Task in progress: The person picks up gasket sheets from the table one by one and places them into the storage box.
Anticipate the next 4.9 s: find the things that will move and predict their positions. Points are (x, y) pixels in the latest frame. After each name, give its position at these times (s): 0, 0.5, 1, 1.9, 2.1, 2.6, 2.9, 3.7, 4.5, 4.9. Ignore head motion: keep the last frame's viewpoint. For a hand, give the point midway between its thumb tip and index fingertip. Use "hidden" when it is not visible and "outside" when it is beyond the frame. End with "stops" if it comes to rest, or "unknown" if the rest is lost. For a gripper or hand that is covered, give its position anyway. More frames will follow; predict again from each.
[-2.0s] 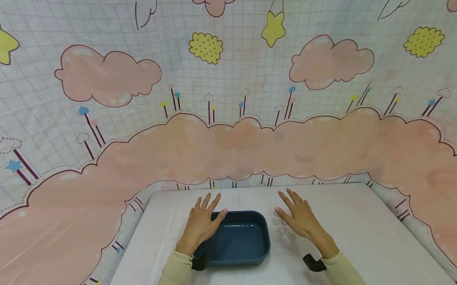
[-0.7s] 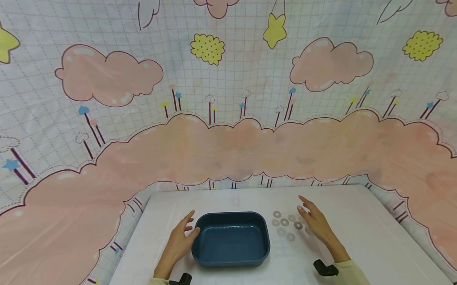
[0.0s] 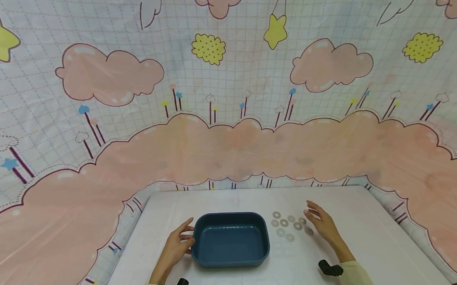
round metal washer gasket: (302, 221) (302, 221) (302, 221) (302, 220) (304, 219) (304, 220) (305, 217) (296, 214) (279, 208) (270, 210)
right hand: (301, 205) (302, 213) (301, 218) (298, 220) (299, 220) (301, 219) (302, 215) (293, 211) (277, 206) (267, 207)

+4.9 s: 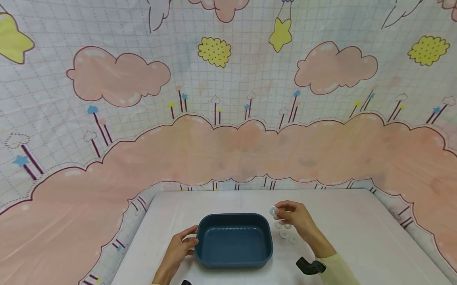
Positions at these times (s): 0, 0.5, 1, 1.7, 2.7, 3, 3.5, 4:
round metal washer gasket: (273, 211) (260, 210) (246, 212) (229, 218) (215, 227) (214, 229) (214, 234) (213, 237)
right hand: (271, 208) (257, 208) (242, 210) (226, 216) (212, 226) (210, 228) (211, 232) (212, 232)

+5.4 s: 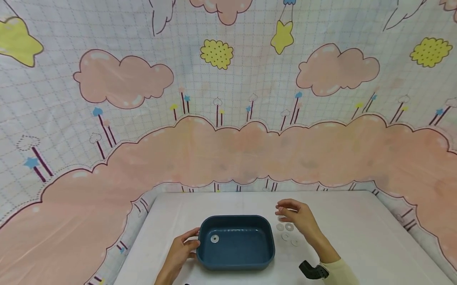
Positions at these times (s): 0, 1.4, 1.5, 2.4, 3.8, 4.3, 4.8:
right hand: (273, 206) (308, 220) (309, 223) (309, 234) (312, 235) (311, 232) (309, 228)

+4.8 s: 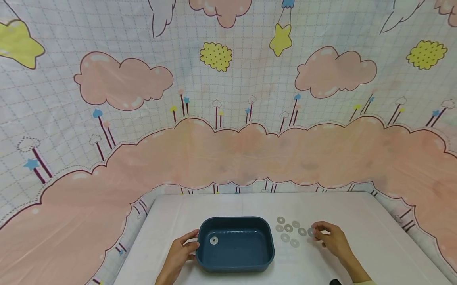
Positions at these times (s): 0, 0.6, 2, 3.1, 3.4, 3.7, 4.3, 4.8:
round metal washer gasket: (311, 232) (305, 226) (278, 217) (241, 221) (234, 223) (231, 225) (226, 231) (226, 235)
right hand: (308, 229) (302, 223) (275, 213) (237, 217) (231, 219) (227, 221) (223, 228) (223, 232)

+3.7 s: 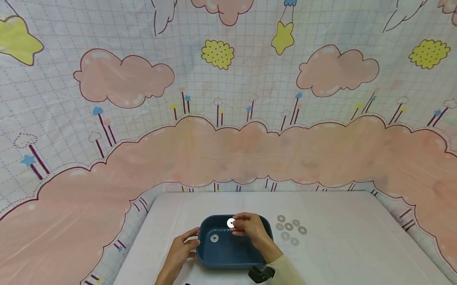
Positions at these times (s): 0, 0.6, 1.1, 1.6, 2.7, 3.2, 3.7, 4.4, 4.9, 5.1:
round metal washer gasket: (231, 223) (227, 229) (227, 234) stops
right hand: (228, 220) (223, 226) (224, 231) (224, 233) (226, 228) (234, 225) (251, 219) (273, 218) (285, 222) (291, 223)

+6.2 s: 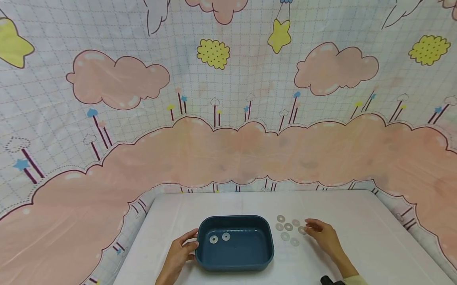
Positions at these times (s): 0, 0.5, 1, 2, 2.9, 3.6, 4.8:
round metal washer gasket: (302, 230) (302, 230) (302, 230) (303, 230) (301, 227) (291, 222) (261, 221)
right hand: (301, 225) (299, 227) (298, 229) (299, 230) (299, 227) (289, 220) (257, 218)

